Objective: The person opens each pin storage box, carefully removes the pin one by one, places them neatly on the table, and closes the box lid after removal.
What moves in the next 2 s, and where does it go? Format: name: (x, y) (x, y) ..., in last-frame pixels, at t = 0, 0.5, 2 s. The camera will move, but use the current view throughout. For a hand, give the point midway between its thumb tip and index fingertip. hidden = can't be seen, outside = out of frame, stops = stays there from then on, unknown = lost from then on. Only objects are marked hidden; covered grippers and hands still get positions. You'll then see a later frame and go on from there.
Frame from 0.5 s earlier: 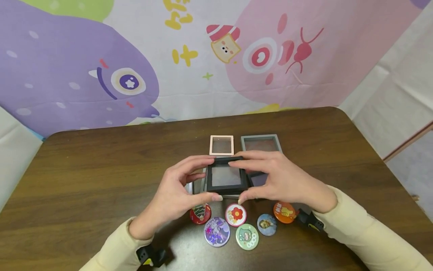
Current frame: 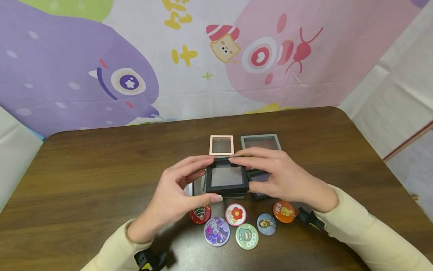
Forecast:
black square display box with clear window: (227, 177) (228, 179) (189, 156)
left hand: (214, 177) (215, 178) (186, 165)
right hand: (234, 171) (236, 171) (239, 163)

